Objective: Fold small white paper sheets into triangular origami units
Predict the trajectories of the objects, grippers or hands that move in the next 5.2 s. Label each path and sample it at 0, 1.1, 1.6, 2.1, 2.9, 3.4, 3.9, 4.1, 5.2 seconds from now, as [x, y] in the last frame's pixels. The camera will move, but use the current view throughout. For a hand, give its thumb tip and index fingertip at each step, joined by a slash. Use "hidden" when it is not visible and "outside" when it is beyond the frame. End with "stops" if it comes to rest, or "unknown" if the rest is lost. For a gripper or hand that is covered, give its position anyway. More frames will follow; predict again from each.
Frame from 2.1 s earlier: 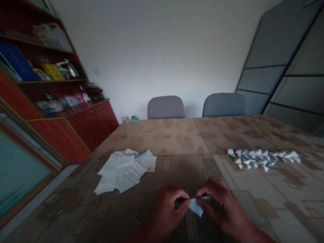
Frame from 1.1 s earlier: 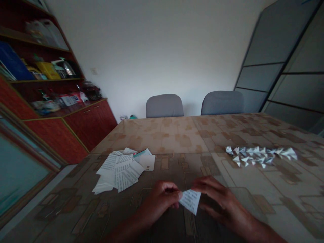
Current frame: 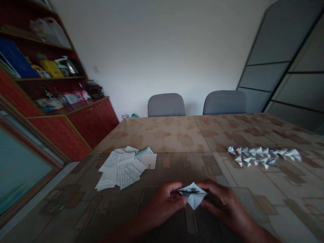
small white printed paper sheet: [193, 195] [194, 196] [195, 200] [199, 209] [197, 205] [197, 203] [195, 201] stops
left hand: [189, 200]/[189, 197] [184, 189]/[179, 181] [182, 203]/[189, 191] [191, 215]/[189, 219] [191, 214]/[190, 212] [194, 216]/[194, 208] [199, 238]/[202, 222] [201, 239]/[203, 224] [202, 237]/[203, 226]
right hand: [201, 201]/[194, 190] [206, 192]/[200, 186] [209, 198]/[202, 199] [203, 210]/[202, 212] [202, 208]/[205, 213] [200, 197]/[203, 201] [200, 197]/[203, 201] [201, 198]/[204, 202] [201, 198]/[206, 204]

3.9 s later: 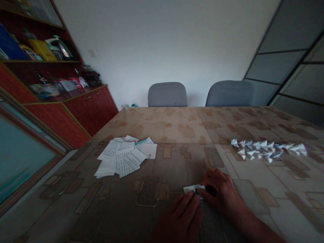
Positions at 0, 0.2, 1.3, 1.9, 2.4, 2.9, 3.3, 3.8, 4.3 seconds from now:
left hand: [198, 225]/[201, 210] [199, 226]/[202, 212] [200, 224]/[201, 214] [202, 219]/[202, 213] [200, 219]/[200, 214] [189, 222]/[191, 214] [191, 219]/[191, 213] [193, 197]/[191, 195] [191, 199]/[191, 197]
right hand: [199, 187]/[203, 191] [201, 188]/[204, 192] [201, 188]/[205, 193] [208, 183]/[208, 185] [205, 192]/[206, 194] [198, 195]/[197, 187] [211, 188]/[210, 181] [200, 193]/[194, 192] [200, 195]/[197, 198]

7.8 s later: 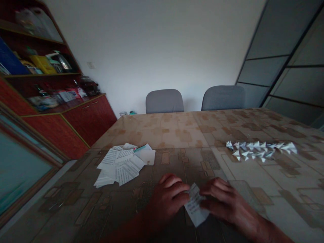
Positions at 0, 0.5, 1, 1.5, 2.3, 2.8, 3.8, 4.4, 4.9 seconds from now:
small white printed paper sheet: [195, 205] [195, 207] [193, 199] [191, 198] [189, 198] [190, 198] [195, 196] stops
left hand: [191, 199]/[189, 200] [193, 216]/[189, 212] [186, 205]/[186, 206] [196, 234]/[198, 221] [197, 234]/[197, 224] [194, 231]/[195, 225] [193, 212]/[194, 210] [190, 225]/[190, 212] [191, 214]/[191, 206]
right hand: [205, 204]/[200, 207] [200, 211]/[202, 214] [197, 197]/[204, 203] [198, 194]/[203, 200] [200, 194]/[203, 199] [204, 193]/[199, 184] [208, 197]/[199, 175] [201, 200]/[195, 176] [207, 195]/[196, 185]

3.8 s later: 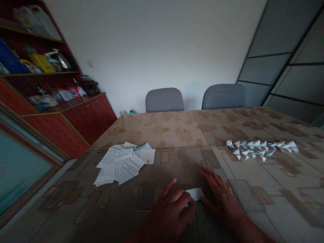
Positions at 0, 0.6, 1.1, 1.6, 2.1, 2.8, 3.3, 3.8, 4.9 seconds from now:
small white printed paper sheet: [194, 194] [192, 195] [193, 194] [192, 192] [191, 198] [196, 196] [192, 193] [195, 189] [199, 199]
left hand: [192, 211]/[193, 209] [189, 224]/[189, 211] [190, 213]/[190, 205] [185, 198]/[186, 202] [184, 198]/[190, 200] [184, 191]/[187, 187] [186, 191]/[185, 199] [188, 184]/[189, 199] [190, 196]/[193, 194]
right hand: [207, 196]/[198, 173] [201, 199]/[194, 175] [206, 194]/[196, 184] [199, 197]/[193, 198] [196, 197]/[197, 203] [203, 189]/[203, 197] [212, 179]/[212, 188] [203, 189]/[204, 192] [203, 192]/[207, 196]

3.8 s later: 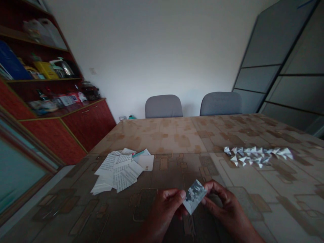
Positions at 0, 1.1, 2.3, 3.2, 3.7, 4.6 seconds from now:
small white printed paper sheet: [194, 196] [198, 207] [195, 203] [197, 203] [195, 205] [197, 203]
left hand: [187, 191]/[189, 207] [189, 203]/[192, 202] [189, 203]/[191, 206] [198, 218]/[196, 204] [190, 210]/[191, 197] [191, 207]/[192, 210]
right hand: [203, 197]/[203, 199] [202, 200]/[206, 204] [201, 205]/[203, 210] [199, 202]/[202, 205] [196, 205]/[198, 213] [199, 198]/[201, 209]

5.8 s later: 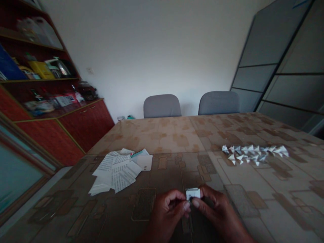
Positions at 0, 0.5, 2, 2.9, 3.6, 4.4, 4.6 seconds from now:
small white printed paper sheet: [193, 195] [197, 202] [186, 210] [188, 210] [188, 207] stops
left hand: [190, 203]/[187, 209] [189, 211]/[188, 216] [177, 210]/[178, 211] [182, 214]/[184, 220] [179, 215]/[182, 215] stops
right hand: [193, 199]/[195, 209] [192, 204]/[194, 207] [191, 212]/[188, 218] [197, 211]/[194, 215] [208, 234]/[194, 222] [206, 235]/[192, 219] [205, 234]/[192, 217]

